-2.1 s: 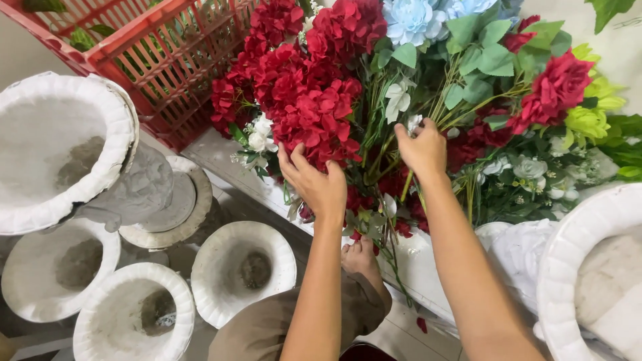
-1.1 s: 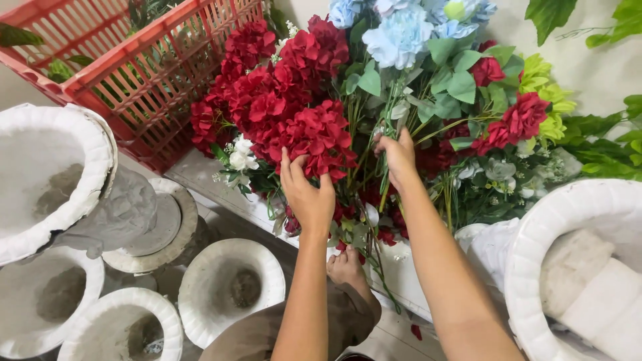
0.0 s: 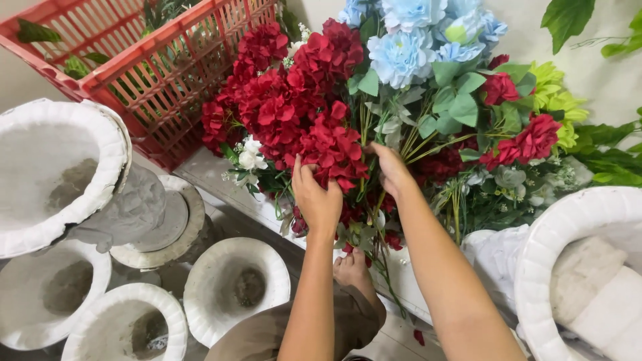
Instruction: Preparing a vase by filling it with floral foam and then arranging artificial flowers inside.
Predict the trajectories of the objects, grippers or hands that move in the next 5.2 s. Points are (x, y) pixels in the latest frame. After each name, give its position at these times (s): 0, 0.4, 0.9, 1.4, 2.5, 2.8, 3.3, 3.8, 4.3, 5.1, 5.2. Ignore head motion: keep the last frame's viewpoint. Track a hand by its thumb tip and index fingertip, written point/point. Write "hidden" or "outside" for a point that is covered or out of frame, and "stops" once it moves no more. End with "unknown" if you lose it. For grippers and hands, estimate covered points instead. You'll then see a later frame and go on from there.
light blue peony stem with bud: (451, 35) (456, 39) (457, 48) (460, 27) (462, 34) (472, 13) outside (552, 13) (582, 49) outside outside
light blue peony stem: (399, 60) (406, 63) (398, 72) (409, 41) (409, 46) (440, 13) hidden hidden hidden hidden hidden
blue rose bunch with green leaves: (453, 90) (459, 91) (453, 103) (466, 82) (470, 86) (499, 74) (443, 4) (474, 15) (514, 34) (630, 32) (637, 28)
red hydrangea bunch: (329, 148) (336, 151) (322, 163) (327, 151) (317, 160) (318, 161) (314, 169) (313, 176) (324, 173) stops
left hand: (331, 178)/(319, 171) (337, 174)/(310, 143) (351, 166)/(339, 152) (347, 171)/(337, 164) (340, 167)/(332, 156) (356, 159)/(348, 136) (352, 161)/(332, 131) (361, 164)/(354, 145) (399, 133)/(399, 107) (405, 117)/(416, 80) (399, 121)/(416, 87)
right hand: (368, 148)/(370, 149) (366, 153)/(369, 153) (358, 162)/(361, 159) (376, 137)/(387, 133) (378, 131)/(377, 137) (391, 100)/(387, 110) (418, 82)/(410, 79) (443, 123)/(416, 108) (476, 146)/(447, 124) (510, 162)/(480, 133) (514, 159)/(486, 129)

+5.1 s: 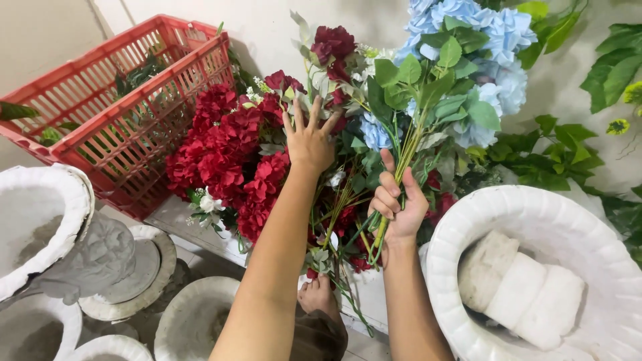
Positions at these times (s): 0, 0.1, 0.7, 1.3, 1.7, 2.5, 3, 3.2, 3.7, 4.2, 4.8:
light blue peony stem with bud: (481, 90) (486, 88) (499, 66) (435, 67) (458, 63) (504, 68) (485, 61) (460, 74) (429, 85) (420, 96) (407, 86)
blue rose bunch with green leaves: (431, 70) (434, 67) (424, 47) (349, 46) (365, 40) (419, 58) (414, 62) (388, 65) (363, 76) (359, 83) (351, 82)
white blossom spray: (373, 62) (373, 62) hidden hidden (310, 40) (274, 54) (278, 83) (270, 81) (265, 91) (276, 122) (267, 113)
dark red rose bunch: (331, 60) (331, 60) (323, 62) (273, 79) (258, 73) (215, 67) (231, 59) (211, 96) (206, 113) (224, 112) (210, 113)
left hand: (333, 144)/(337, 114) (329, 148)/(339, 119) (351, 110)/(351, 112) (331, 123)/(337, 125) (327, 121)/(328, 121) (288, 131)/(280, 121) (273, 143)/(267, 132) (270, 148)/(254, 132) (279, 160)/(275, 142) (265, 199)/(273, 178) (330, 201)/(325, 189)
right hand: (406, 170)/(380, 149) (409, 167)/(384, 146) (396, 160)/(372, 143) (350, 169)/(342, 182) (347, 166)/(340, 178) (389, 148)/(385, 145) (394, 149)/(394, 147) (374, 158)/(377, 160) (360, 165)/(364, 175) (349, 177)/(353, 190) (348, 180)/(360, 183)

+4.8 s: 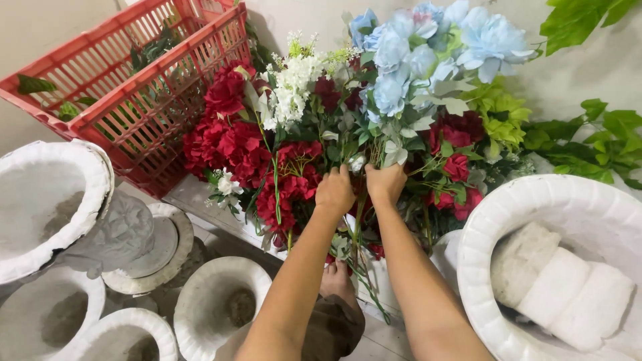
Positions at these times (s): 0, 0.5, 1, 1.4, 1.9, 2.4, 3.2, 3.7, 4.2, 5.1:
light blue peony stem with bud: (441, 65) (538, 89) (571, 87) (530, 84) (480, 122) (478, 117) (525, 83) (504, 106) (509, 102) (504, 87)
blue rose bunch with green leaves: (379, 60) (431, 88) (435, 76) (409, 99) (393, 120) (401, 115) (437, 74) (430, 80) (437, 78) (405, 85)
red hydrangea bunch: (289, 186) (289, 186) (302, 199) (301, 195) (303, 201) (292, 203) (240, 208) (253, 224) stops
red rose stem with leaves: hidden hidden hidden hidden hidden hidden (351, 83) (341, 99) (321, 95) (328, 85)
left hand: (350, 189)/(345, 175) (341, 166)/(336, 162) (365, 144)/(363, 142) (360, 165)/(352, 164) (357, 170)/(352, 161) (352, 187)/(356, 164) (335, 177)/(326, 169) (337, 163)/(330, 151) (305, 144)/(297, 139) (388, 145)/(373, 144)
right hand: (370, 166)/(383, 171) (415, 145)/(435, 150) (424, 139)/(447, 144) (404, 150)/(421, 149) (372, 189)/(390, 198) (369, 187)/(377, 189) (395, 140)/(399, 145) (401, 161)/(393, 165) (421, 167)/(414, 172) (387, 187)/(379, 187)

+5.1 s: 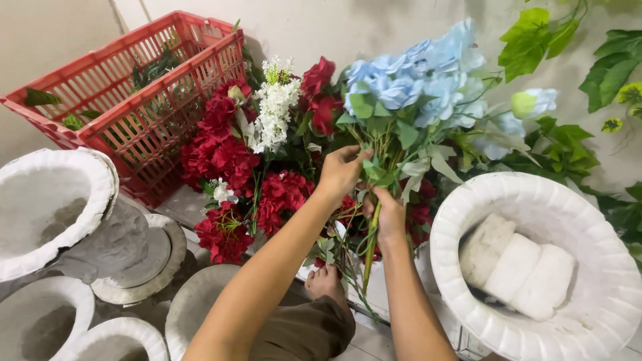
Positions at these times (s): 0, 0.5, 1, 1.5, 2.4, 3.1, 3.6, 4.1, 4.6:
light blue peony stem with bud: (466, 100) (491, 117) (478, 98) (455, 126) (439, 115) (450, 92) (432, 106) (463, 112) (460, 120)
light blue peony stem: hidden hidden hidden hidden (421, 135) (415, 108) (388, 121) (414, 101) (393, 115)
blue rose bunch with green leaves: (386, 98) (399, 103) (382, 106) (400, 132) (466, 130) stops
red rose stem with leaves: (321, 98) (313, 99) (326, 133) (352, 149) (353, 158) stops
left hand: (374, 149)/(360, 150) (344, 152)/(342, 150) (342, 169)/(326, 169) (380, 177)/(374, 163) (396, 191)/(384, 186) (384, 177)/(383, 163) (382, 181)/(371, 173) (403, 173)/(390, 159) (385, 173)/(374, 178)
right hand: (374, 187)/(367, 188) (374, 178)/(370, 176) (371, 183)/(365, 179) (380, 195)/(396, 193) (389, 198)/(414, 183) (420, 173)/(424, 164) (397, 178)/(405, 172) (401, 175)/(403, 165) (405, 180)/(414, 173)

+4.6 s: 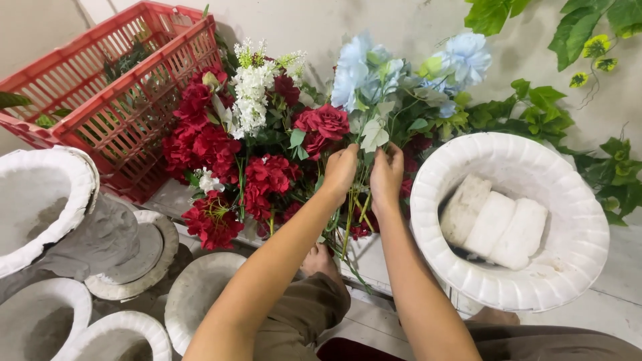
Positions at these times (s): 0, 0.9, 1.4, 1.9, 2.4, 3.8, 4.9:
light blue peony stem with bud: (426, 85) (410, 97) (405, 92) (405, 91) (401, 96) (407, 58) (592, 75)
light blue peony stem: (361, 85) (293, 70) (313, 86) (302, 78) (323, 86) (317, 54) (483, 76)
left hand: (357, 144)/(350, 151) (310, 134)/(320, 133) (331, 141)/(338, 148) (331, 136)/(338, 138) (342, 139)/(349, 143) (344, 126)/(353, 125) (469, 159)/(462, 137)
right hand: (378, 149)/(387, 143) (380, 153)/(389, 139) (360, 156)/(372, 143) (375, 151)/(380, 137) (367, 151)/(377, 141) (382, 126)/(391, 122) (533, 153)/(537, 150)

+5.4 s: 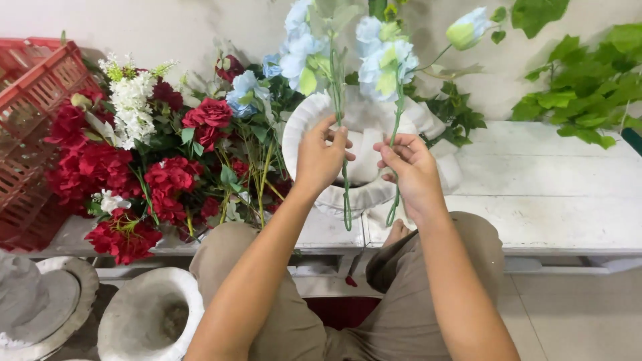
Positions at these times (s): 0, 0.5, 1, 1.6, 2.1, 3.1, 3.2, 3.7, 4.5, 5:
light blue peony stem with bud: (391, 80) (393, 103) (395, 104) (362, 85) (364, 89) (378, 88) (380, 88) (380, 86) (343, 91) (350, 93)
light blue peony stem: (316, 70) (339, 97) (339, 106) (343, 121) stops
left hand: (341, 130)/(340, 115) (348, 153)/(337, 138) (366, 140)/(365, 138) (377, 139)/(386, 131) (383, 145)/(392, 155) (389, 145)/(407, 157) (392, 147)/(408, 156) (394, 149)/(385, 163) (384, 141)/(385, 148) (367, 131)/(373, 129)
right hand: (384, 148)/(386, 142) (374, 158)/(381, 153) (394, 162)/(390, 157) (382, 171)/(366, 172) (394, 166)/(381, 161) (406, 170)/(404, 195) (405, 171)/(404, 196) (400, 169)/(397, 195) (393, 170)/(380, 191) (385, 174)/(370, 180)

